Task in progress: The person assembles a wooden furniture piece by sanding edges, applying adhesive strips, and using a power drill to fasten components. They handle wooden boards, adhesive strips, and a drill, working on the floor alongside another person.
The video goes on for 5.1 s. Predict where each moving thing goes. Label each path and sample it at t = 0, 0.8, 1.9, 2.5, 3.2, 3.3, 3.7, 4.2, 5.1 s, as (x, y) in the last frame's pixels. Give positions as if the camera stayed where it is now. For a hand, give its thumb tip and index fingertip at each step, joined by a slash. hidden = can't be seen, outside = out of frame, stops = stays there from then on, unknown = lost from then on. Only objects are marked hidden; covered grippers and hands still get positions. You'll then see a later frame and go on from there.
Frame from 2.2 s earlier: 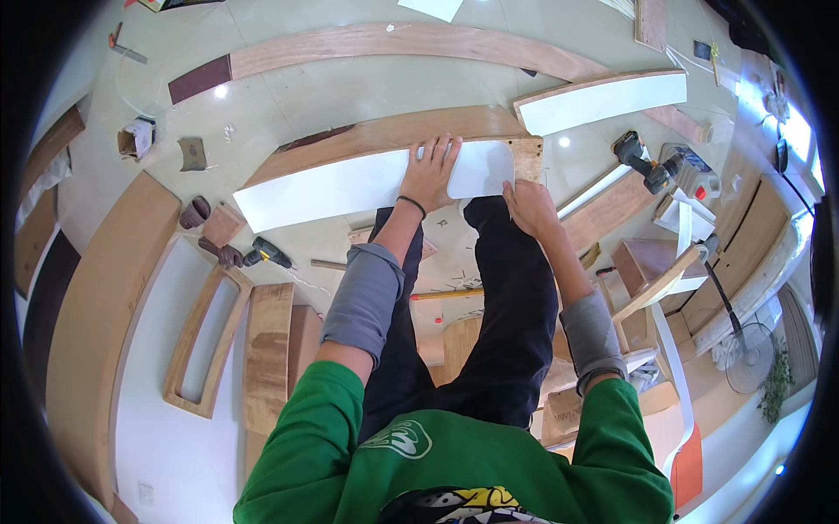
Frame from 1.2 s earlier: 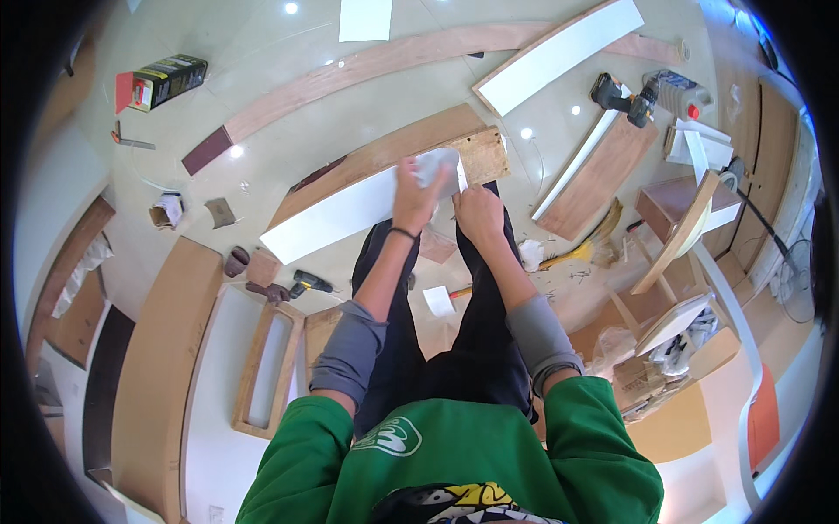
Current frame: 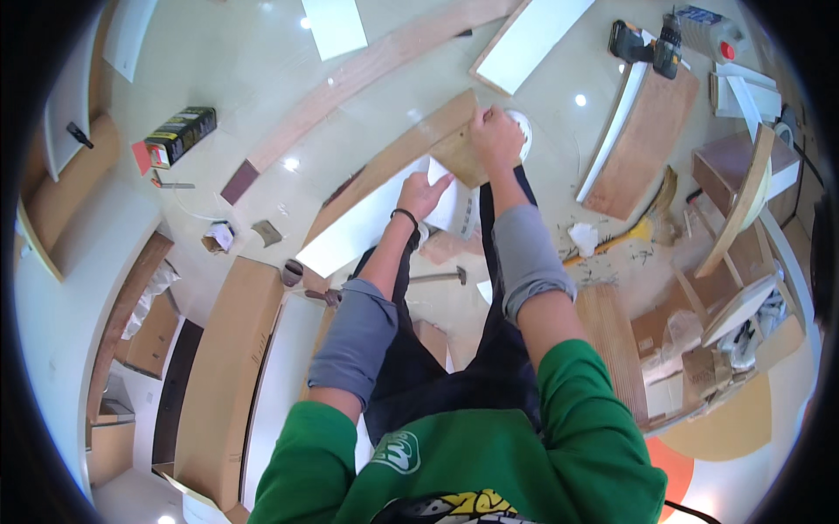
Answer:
curved wooden furniture piece: (393, 177) (391, 178) (361, 197) (341, 201) (387, 165) (387, 168) (381, 188) (289, 224) (323, 201)
white laminate sheet: (387, 210) (381, 217) (341, 251) (357, 236) (357, 242) (357, 248) (347, 295) (312, 331) (355, 230)
left hand: (455, 175)/(441, 184) (395, 257)/(394, 255) (358, 320)/(356, 322) (376, 278)/(364, 284) (344, 241)/(326, 219) (351, 234)/(329, 209) (381, 249)/(359, 230) (416, 267)/(403, 256) (397, 172)/(400, 175)
right hand: (483, 109)/(488, 119) (496, 99)/(503, 106) (466, 105)/(476, 112) (479, 103)/(506, 101) (385, 198)/(400, 211) (384, 206)/(399, 216) (362, 244)/(384, 243) (269, 299)/(284, 277) (307, 228)/(306, 204)

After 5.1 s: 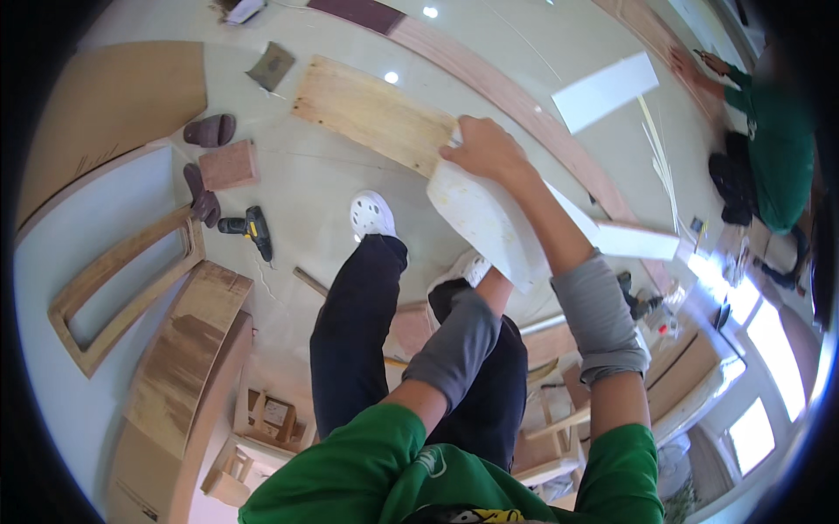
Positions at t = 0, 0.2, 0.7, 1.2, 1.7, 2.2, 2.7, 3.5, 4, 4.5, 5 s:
curved wooden furniture piece: (439, 147) (440, 141) (450, 128) (449, 114) (451, 118) (463, 126) (471, 141) (483, 143) (485, 156) (486, 164) (512, 168)
white laminate sheet: (488, 220) (498, 204) (516, 188) (514, 190) (515, 194) (536, 213) (567, 241) (564, 225) (545, 233) (549, 246) (583, 268)
left hand: (510, 216)/(482, 212) (420, 185)/(382, 185) (440, 92)/(428, 75) (449, 76)/(421, 59) (442, 79)/(416, 63) (438, 77)/(414, 62) (423, 72)/(400, 60) (514, 113)/(498, 109) (510, 127)/(493, 131) (506, 129)/(489, 132) (536, 130)/(517, 128)
right hand: (443, 151)/(465, 136) (454, 150)/(475, 132) (475, 135)/(494, 111) (469, 130)/(506, 118) (484, 156)/(519, 143) (534, 202)/(565, 196) (582, 255)/(608, 250) (523, 162)/(552, 159) (536, 206)/(563, 201) (560, 231)/(577, 237) (598, 271)/(612, 277)

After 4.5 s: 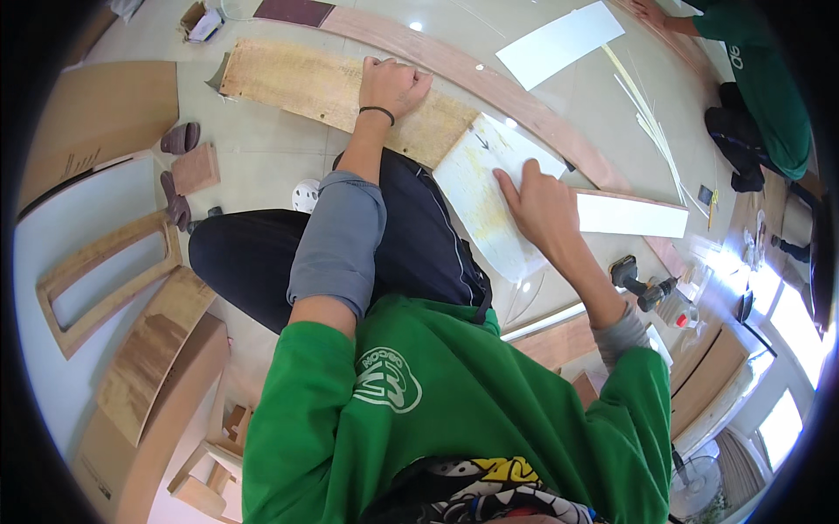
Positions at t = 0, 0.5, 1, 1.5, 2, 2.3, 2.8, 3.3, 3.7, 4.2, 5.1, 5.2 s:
curved wooden furniture piece: (413, 118) (444, 116) (404, 116) (392, 117) (397, 133) (384, 133) (384, 130) (386, 132) (375, 111) stops
white laminate sheet: (492, 194) (542, 217) (493, 209) (472, 175) (476, 196) (452, 198) (473, 206) (482, 221) (603, 276) (573, 226) (601, 220) (596, 223)
left hand: (426, 74)/(411, 83) (458, 65)/(440, 72) (428, 83)/(410, 92) (415, 68)/(405, 72) (434, 103)/(420, 111) (400, 90)/(389, 97) (395, 89)/(385, 97) (397, 90)/(386, 98) (400, 78)/(387, 88) (408, 72)/(392, 83) (430, 75)/(419, 67) (435, 62)/(419, 63)
right hand: (499, 170)/(531, 179) (564, 217)/(591, 228) (504, 173)/(512, 145) (423, 117)/(463, 103) (449, 148)/(489, 145) (416, 141)/(454, 140) (447, 162)/(485, 162) (481, 217)/(513, 221) (623, 264)/(647, 283) (574, 177)/(592, 173) (639, 143)/(634, 138) (638, 152)/(633, 148)

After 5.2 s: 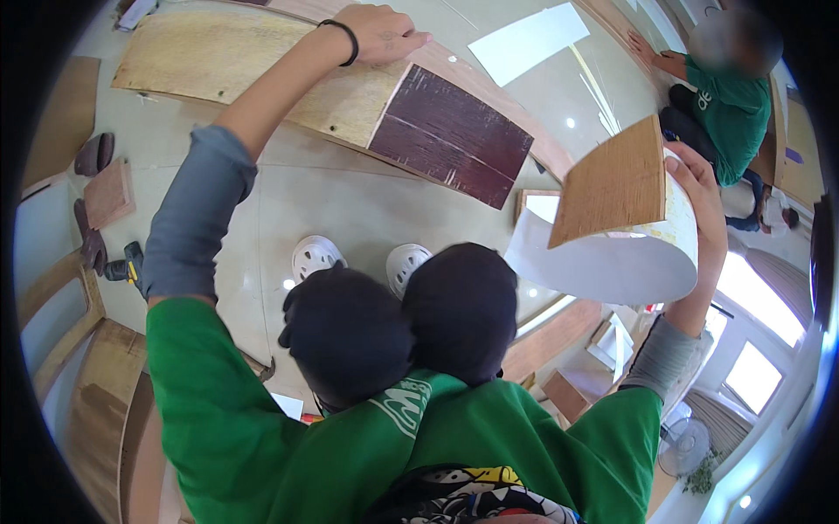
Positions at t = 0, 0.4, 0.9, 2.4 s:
curved wooden furniture piece: (341, 102) (333, 97) (347, 105) (325, 171)
white laminate sheet: (616, 229) (620, 258) (608, 238) (595, 238)
left hand: (416, 47)/(390, 49) (420, 48)/(381, 51) (435, 72)/(382, 65) (390, 130)/(366, 115)
right hand: (663, 155)/(650, 150) (649, 199)/(643, 194) (635, 189)/(633, 182) (609, 196)/(601, 178)

